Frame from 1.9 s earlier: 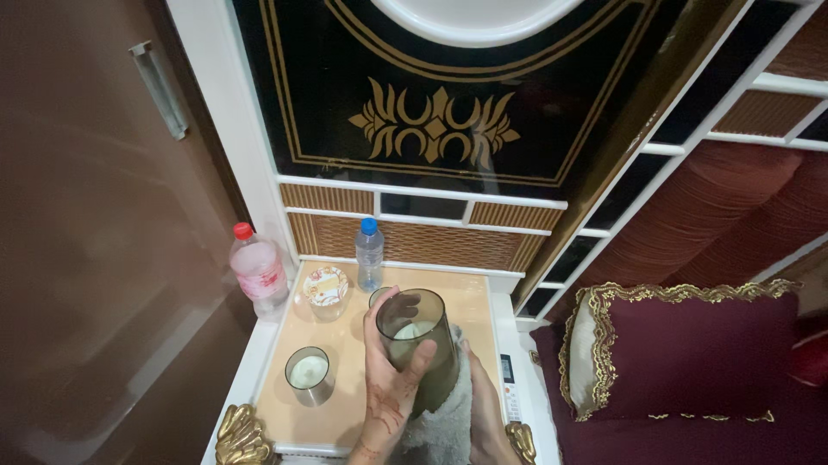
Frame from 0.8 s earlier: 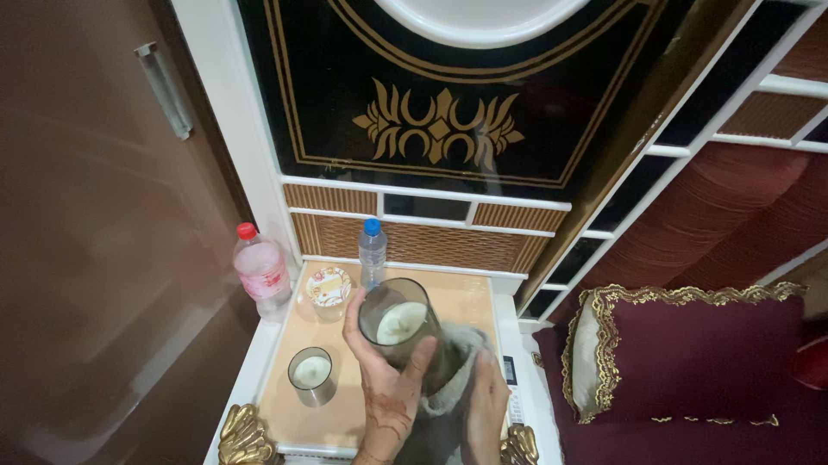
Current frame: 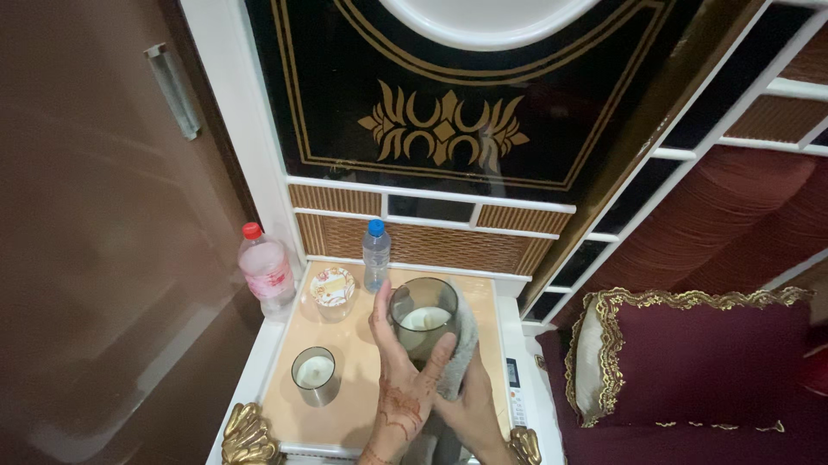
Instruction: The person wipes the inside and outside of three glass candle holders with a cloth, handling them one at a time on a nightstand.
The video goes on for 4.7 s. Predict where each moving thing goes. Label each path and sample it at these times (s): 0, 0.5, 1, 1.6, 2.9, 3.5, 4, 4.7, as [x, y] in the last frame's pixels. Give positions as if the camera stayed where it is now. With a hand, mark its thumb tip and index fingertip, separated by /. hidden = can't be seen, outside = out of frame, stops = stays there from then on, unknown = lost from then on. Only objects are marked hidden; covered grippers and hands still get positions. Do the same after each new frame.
tall smoked glass candle holder: [424, 329] [439, 350] [433, 357] [437, 365] [423, 356] [436, 379] [428, 358] [432, 379]
grey cloth: [455, 368] [471, 379] [471, 361] [481, 358] [430, 379] [455, 333] [421, 383] [455, 329]
left hand: [457, 338]/[385, 283] [423, 328]/[415, 293] [414, 314]/[403, 290] [436, 328]/[419, 300] [409, 308]/[405, 285] [430, 331]/[424, 301] [415, 317]/[410, 291] [424, 333]/[426, 301]
right hand: [423, 380]/[457, 324] [453, 380]/[452, 351] [449, 362]/[473, 313] [473, 348]/[486, 311] [440, 388]/[427, 356] [468, 351]/[455, 322] [437, 403]/[416, 372] [475, 359]/[459, 314]

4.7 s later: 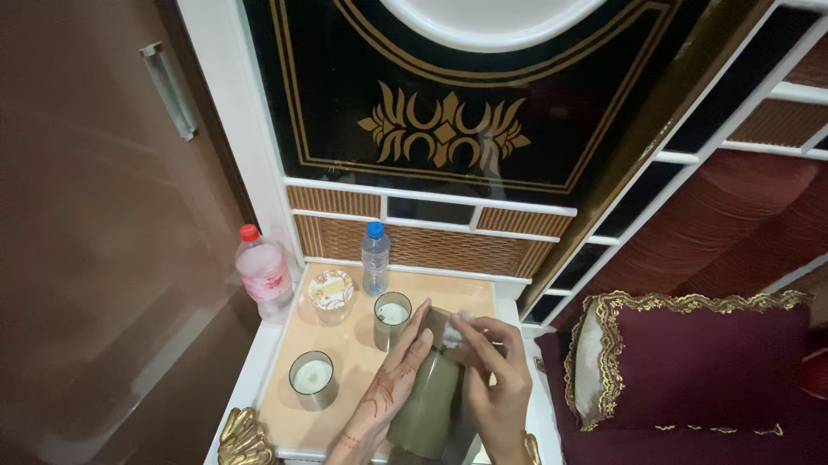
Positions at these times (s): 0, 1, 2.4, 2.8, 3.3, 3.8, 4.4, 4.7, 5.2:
tall smoked glass candle holder: [431, 384] [432, 388] [422, 373] [420, 359] [434, 374] [434, 380] [436, 383] [431, 373] [427, 362]
grey cloth: [455, 333] [461, 335] [430, 358] [424, 383] [451, 331] [457, 338] [456, 337] [446, 341] [430, 376]
left hand: [424, 337]/[425, 304] [428, 337]/[431, 313] [400, 316]/[424, 320] [384, 309]/[409, 308] [411, 323]/[417, 306] [415, 329]/[421, 308] [416, 331]/[424, 306] [412, 323]/[418, 299] [398, 318]/[408, 295]
right hand: [475, 364]/[459, 319] [475, 358]/[461, 326] [455, 378]/[425, 359] [451, 406]/[416, 385] [467, 359]/[451, 325] [475, 369]/[457, 337] [476, 360]/[457, 324] [465, 364]/[441, 338] [454, 393]/[423, 370]

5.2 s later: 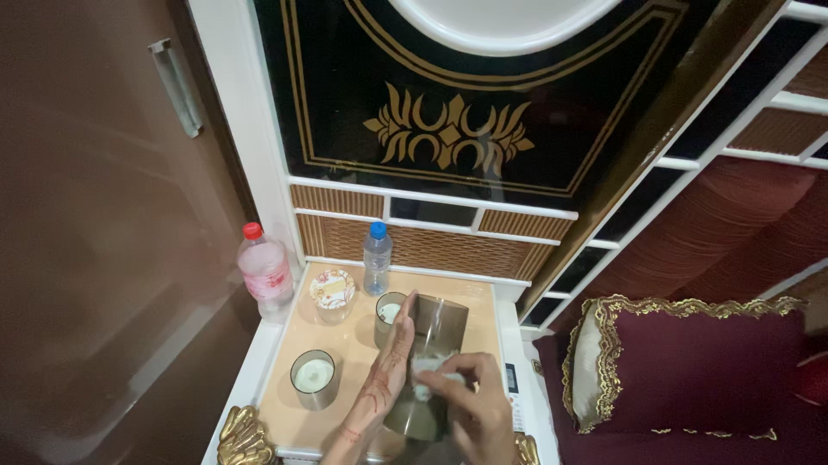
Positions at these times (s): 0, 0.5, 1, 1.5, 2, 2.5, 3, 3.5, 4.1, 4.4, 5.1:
tall smoked glass candle holder: [427, 364] [432, 373] [432, 356] [424, 366] [425, 390] [427, 396] [426, 404] [426, 410] [421, 408] [426, 400] [431, 400]
grey cloth: [430, 378] [442, 357] [437, 447] [434, 445] [436, 454] outside outside outside outside outside outside
left hand: [399, 320]/[407, 297] [413, 327]/[413, 296] [446, 372]/[406, 319] [440, 399]/[401, 337] [438, 425]/[410, 360] [427, 431]/[416, 371] [424, 435]/[416, 378] [418, 441]/[419, 385] [404, 435]/[415, 374] [413, 437]/[419, 375] [426, 431]/[426, 373]
right hand: [453, 396]/[423, 372] [463, 381]/[435, 352] [468, 368]/[466, 348] [470, 366]/[468, 343] [477, 378]/[487, 351] [445, 426]/[436, 402] [474, 437]/[459, 397] outside/[431, 425] [445, 456]/[423, 424] [443, 463]/[438, 438] [446, 460]/[436, 422]

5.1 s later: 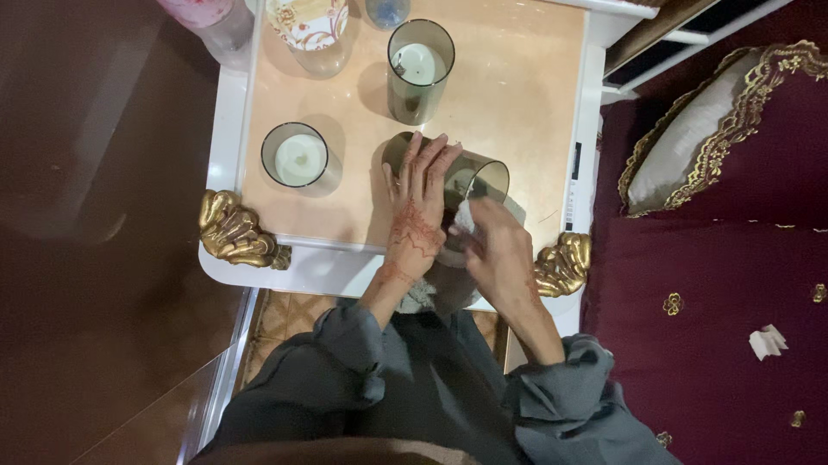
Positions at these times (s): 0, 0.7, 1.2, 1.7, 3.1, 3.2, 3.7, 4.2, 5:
tall smoked glass candle holder: [458, 178] [462, 174] [467, 174] [472, 171] [472, 172] [473, 174] [460, 173] [461, 186] [411, 165]
grey cloth: [448, 269] [445, 273] [447, 271] [452, 268] [453, 274] [454, 277] [484, 244] [462, 266] [445, 242]
left hand: [446, 213]/[455, 143] [442, 209]/[448, 142] [435, 211]/[451, 141] [438, 213]/[453, 131] [439, 207]/[465, 136] [438, 208]/[461, 138] [450, 211]/[449, 136] [453, 220]/[457, 149] [416, 203]/[375, 136]
right hand: [469, 247]/[461, 206] [464, 231]/[461, 208] [482, 229]/[460, 196] [472, 233]/[461, 196] [475, 240]/[462, 200] [478, 231]/[460, 193] [510, 198]/[511, 166] [507, 191]/[500, 147] [409, 217]/[445, 125]

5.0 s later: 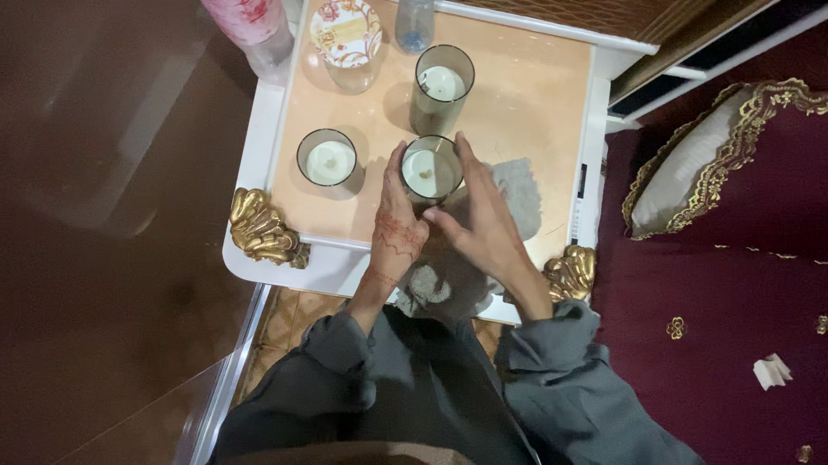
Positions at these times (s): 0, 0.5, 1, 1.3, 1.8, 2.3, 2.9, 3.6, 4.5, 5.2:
tall smoked glass candle holder: [431, 172] [393, 193] [374, 191] [370, 184] [367, 171] [395, 170] [453, 168] [451, 160] [440, 153] [440, 155]
left hand: [432, 208]/[398, 144] [395, 227]/[358, 176] [378, 230]/[313, 172] [380, 218]/[310, 160] [379, 207]/[299, 149] [395, 217]/[355, 149] [403, 200]/[393, 161] [382, 193]/[384, 164] [373, 189]/[373, 175] [374, 187]/[378, 179]
right hand: [427, 218]/[465, 135] [391, 234]/[414, 155] [369, 232]/[386, 153] [368, 223]/[384, 146] [365, 211]/[382, 131] [384, 192]/[424, 132] [514, 146]/[476, 146] [506, 140]/[492, 129] [497, 142]/[506, 117] [493, 143]/[504, 115]

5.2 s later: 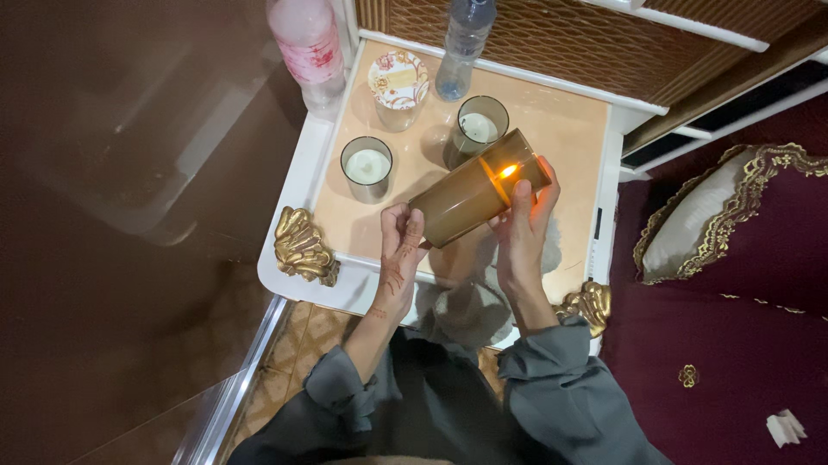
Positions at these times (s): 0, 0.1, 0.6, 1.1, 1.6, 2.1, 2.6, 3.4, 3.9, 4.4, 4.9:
tall smoked glass candle holder: [476, 190] [477, 189] [468, 195] [454, 201] [452, 203] [452, 201] [431, 200] [370, 213] [363, 214] [363, 210] [347, 207]
left hand: [414, 214]/[415, 208] [400, 215]/[412, 210] [413, 229]/[410, 198] [411, 230]/[407, 202] [412, 243]/[406, 206] [412, 233]/[406, 205] [402, 253]/[392, 205] [381, 240]/[354, 206] [380, 236]/[342, 204] [372, 239]/[325, 204] [376, 235]/[315, 202]
right hand: [527, 181]/[536, 158] [527, 182]/[537, 159] [511, 187]/[535, 155] [470, 204]/[514, 157] [454, 215]/[502, 162] [455, 214]/[502, 160] [419, 226]/[465, 165] [362, 249]/[394, 186] [357, 248]/[389, 186] [357, 246]/[392, 183] [402, 228]/[427, 183]

